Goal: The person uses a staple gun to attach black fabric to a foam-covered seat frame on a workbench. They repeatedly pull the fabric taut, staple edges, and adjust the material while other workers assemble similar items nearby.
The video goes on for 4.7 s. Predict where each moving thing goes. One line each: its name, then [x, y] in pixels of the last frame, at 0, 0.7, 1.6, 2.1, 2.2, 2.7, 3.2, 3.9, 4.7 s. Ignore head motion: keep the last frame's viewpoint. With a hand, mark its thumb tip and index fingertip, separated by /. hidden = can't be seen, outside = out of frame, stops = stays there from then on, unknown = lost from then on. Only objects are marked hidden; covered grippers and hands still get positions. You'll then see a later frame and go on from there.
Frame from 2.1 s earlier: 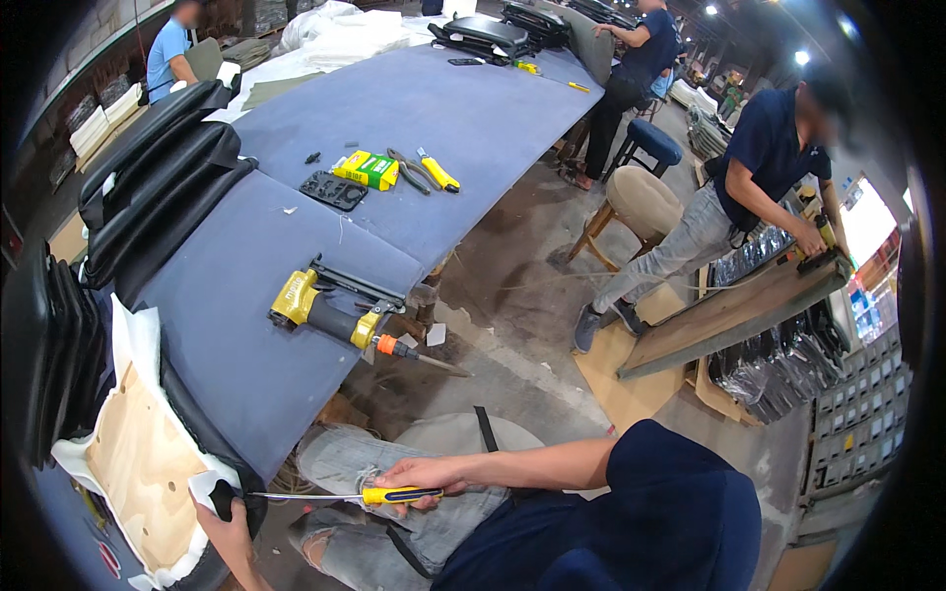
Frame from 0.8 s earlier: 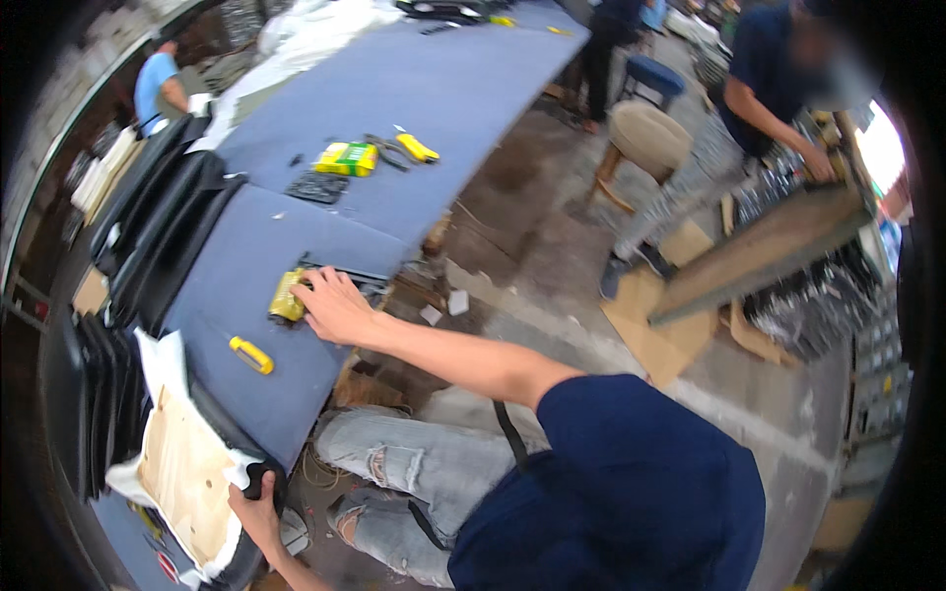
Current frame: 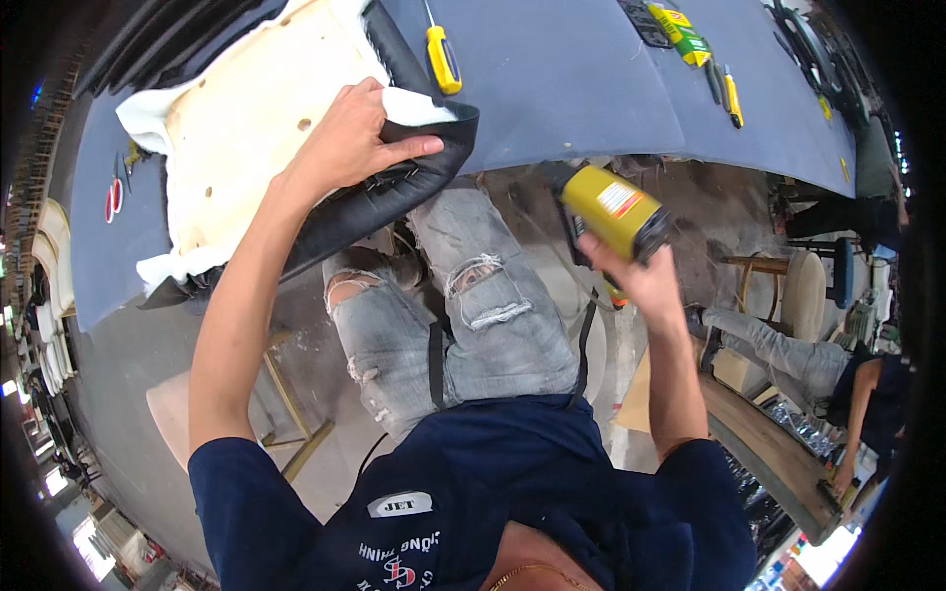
wooden seat with white foam and black cover: [266, 133] [267, 163] [259, 160] [264, 162] [263, 162] [265, 162] [265, 170] [261, 169] [257, 166]
yellow pneumatic staple gun: [609, 216] [527, 217] [556, 221] [545, 231] [530, 232] [510, 227] [493, 198] [508, 219] [469, 195]
left hand: [434, 150]/[400, 117] [423, 153]/[412, 120] [432, 169]/[399, 142] [420, 171]/[379, 174] [421, 172]/[380, 176] [416, 161]/[388, 157] [420, 164]/[383, 163] [400, 181]/[374, 179] [383, 142]/[373, 163]
right hand: [584, 242]/[590, 205] [495, 236]/[488, 175] [532, 250]/[535, 202] [520, 256]/[518, 199] [509, 256]/[501, 196] [486, 244]/[471, 188] [480, 233]/[455, 179] [496, 248]/[473, 186] [476, 229]/[446, 174]

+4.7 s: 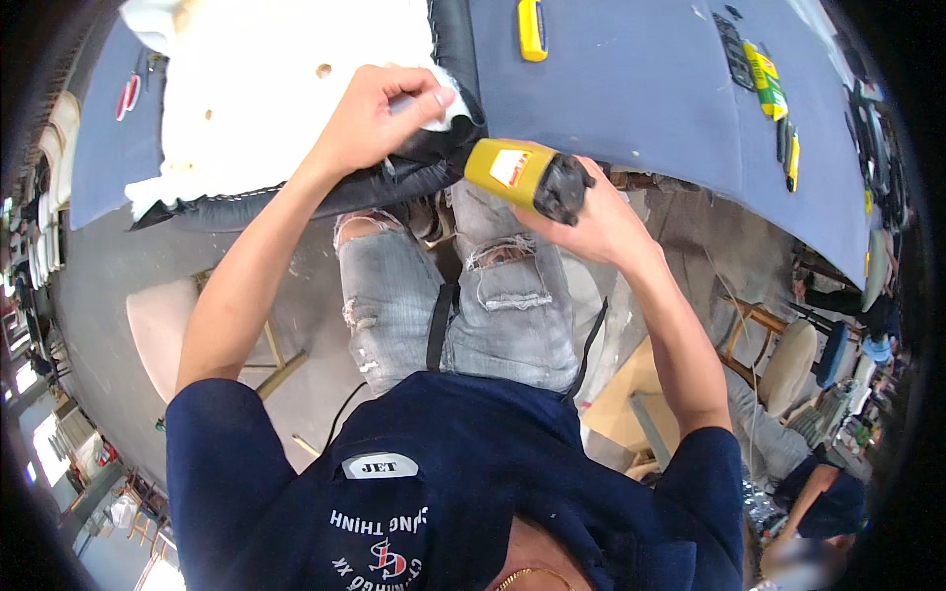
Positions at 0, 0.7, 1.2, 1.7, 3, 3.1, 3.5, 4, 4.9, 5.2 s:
wooden seat with white foam and black cover: [293, 89] [290, 79] [291, 78] [292, 92] [283, 93] [283, 93] [282, 97] [282, 84] [282, 104] [277, 91]
yellow pneumatic staple gun: [523, 177] [595, 214] [579, 218] [538, 206] [523, 203] [519, 200] [500, 182] [534, 197] [498, 169] [510, 165]
left hand: [444, 94]/[424, 113] [452, 128]/[420, 117] [448, 131]/[406, 119] [430, 142]/[390, 132] [426, 134]/[389, 131] [425, 135]/[388, 133] [427, 139]/[392, 140] [439, 119]/[404, 106] [425, 126]/[385, 132] [421, 112]/[387, 114]
right hand: [521, 214]/[504, 148] [564, 234]/[579, 192] [556, 244]/[562, 180] [517, 234]/[505, 158] [512, 229]/[497, 159] [506, 228]/[491, 155] [502, 209]/[463, 142] [527, 224]/[511, 154] [492, 197]/[465, 135] [510, 200]/[492, 142]

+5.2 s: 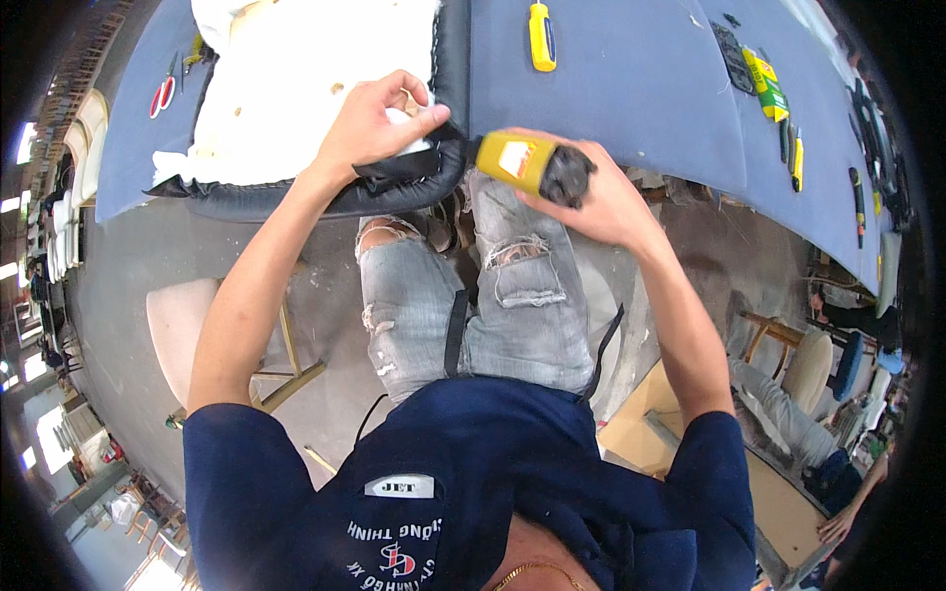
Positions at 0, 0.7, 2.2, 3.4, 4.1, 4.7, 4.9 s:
wooden seat with white foam and black cover: [313, 92] [316, 108] [314, 108] [312, 106] [317, 111] [347, 81] [363, 61]
yellow pneumatic staple gun: [529, 165] [532, 182] [515, 147] [521, 98] [637, 72] [653, 109] [654, 107]
left hand: [447, 118]/[415, 120] [446, 133]/[417, 143] [445, 120]/[419, 131] [427, 93]/[410, 97] [423, 87]/[409, 91] [354, 109]/[350, 97] [440, 206]/[406, 122]
right hand: [529, 198]/[512, 144] [519, 204]/[499, 145] [509, 180]/[488, 124] [508, 136]/[507, 106] [618, 102]/[612, 72] [591, 87]/[609, 51] [586, 85]/[608, 49]

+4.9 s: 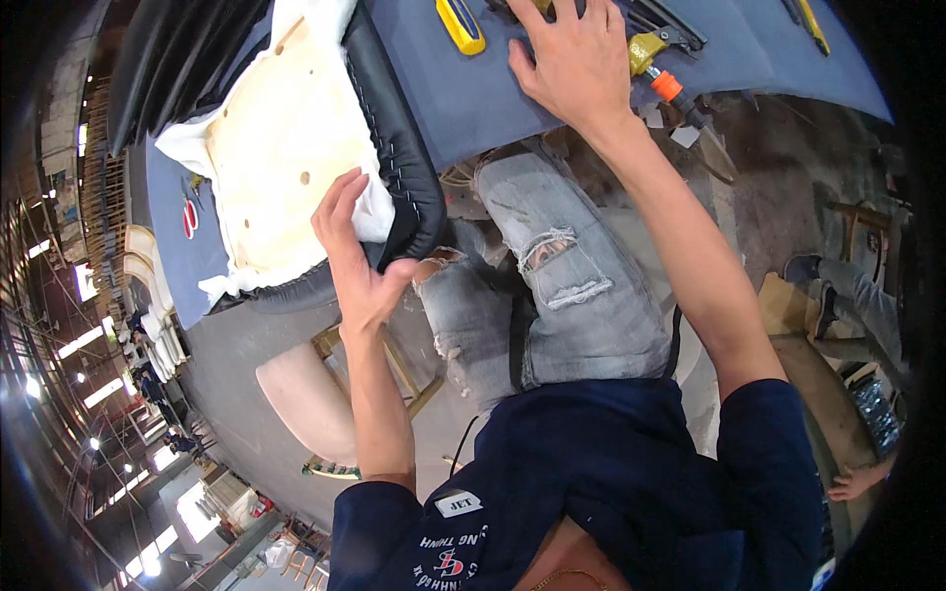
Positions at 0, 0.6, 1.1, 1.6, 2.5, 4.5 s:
wooden seat with white foam and black cover: [288, 155] [286, 110] [263, 133] [249, 151] [300, 185] [307, 241]
yellow pneumatic staple gun: [613, 22] [591, 5] stops
long yellow-handled screwdriver: [455, 18] [455, 18] outside outside outside outside
left hand: [425, 246]/[366, 177] [401, 114]/[369, 58] [388, 128]/[362, 85] [375, 95]/[366, 103] [420, 84]/[398, 87] [470, 341]/[471, 325]
right hand: [527, 38]/outside [452, 78]/[441, 40] outside [496, 44]/[486, 38] [632, 94]/[609, 78] outside

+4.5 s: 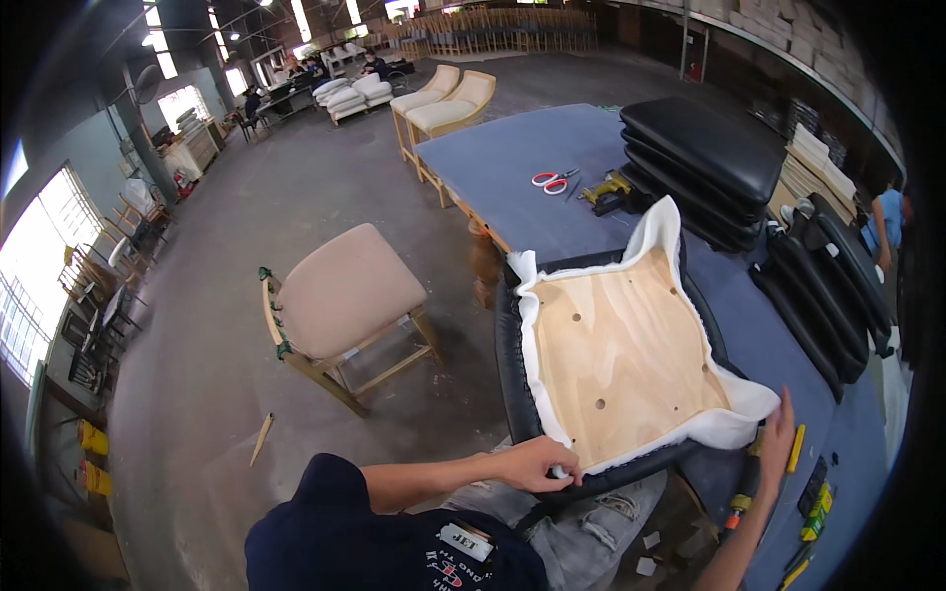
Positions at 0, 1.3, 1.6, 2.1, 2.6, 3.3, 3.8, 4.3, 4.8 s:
wooden seat with white foam and black cover: [621, 355] [657, 359] [671, 364] [684, 364] [687, 364] [685, 358] [679, 356] [673, 351] [672, 360]
yellow pneumatic staple gun: [751, 470] [751, 470] [751, 470] [751, 470] [751, 470] [751, 470] [751, 470] [760, 459] [731, 518]
left hand: [566, 483]/[575, 480] [670, 459]/[664, 461] [686, 447]/[671, 465] [684, 453]/[688, 426] [695, 448]/[675, 431] [696, 433]/[676, 426] [708, 427]/[691, 424] [711, 431]/[684, 418] [710, 427]/[681, 417]
right hand: [771, 401]/[779, 387] [664, 511]/[641, 525] [684, 478]/[655, 506] [720, 423]/[681, 445] [717, 465]/[684, 477] [705, 434]/[696, 415] [735, 474]/[717, 430] [746, 466]/[781, 447] [711, 519]/[727, 507]

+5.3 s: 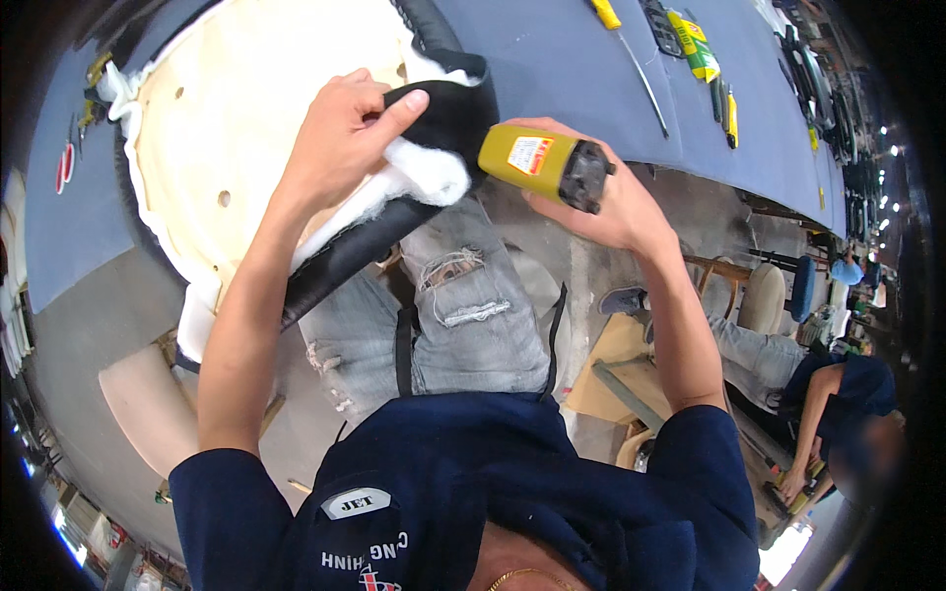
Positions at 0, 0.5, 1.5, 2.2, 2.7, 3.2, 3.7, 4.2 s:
wooden seat with white foam and black cover: [266, 126] [268, 116] [265, 130] [270, 142] [269, 148] [274, 146] [262, 144] [256, 153]
yellow pneumatic staple gun: [538, 164] [590, 138] [526, 229] [547, 213] [527, 200] [567, 215] [539, 186] [567, 253]
left hand: [418, 100]/[373, 130] [429, 210]/[390, 160] [453, 145]/[424, 137] [446, 143]/[419, 137] [449, 144]/[414, 140] [458, 133]/[410, 134] [456, 143]/[405, 139] [462, 160]/[412, 149]
right hand: [533, 199]/[508, 132] [583, 166]/[591, 132] [505, 258]/[500, 182] [521, 250]/[518, 173] [509, 243]/[501, 169] [535, 246]/[533, 174] [520, 240]/[513, 171] [542, 273]/[538, 200]

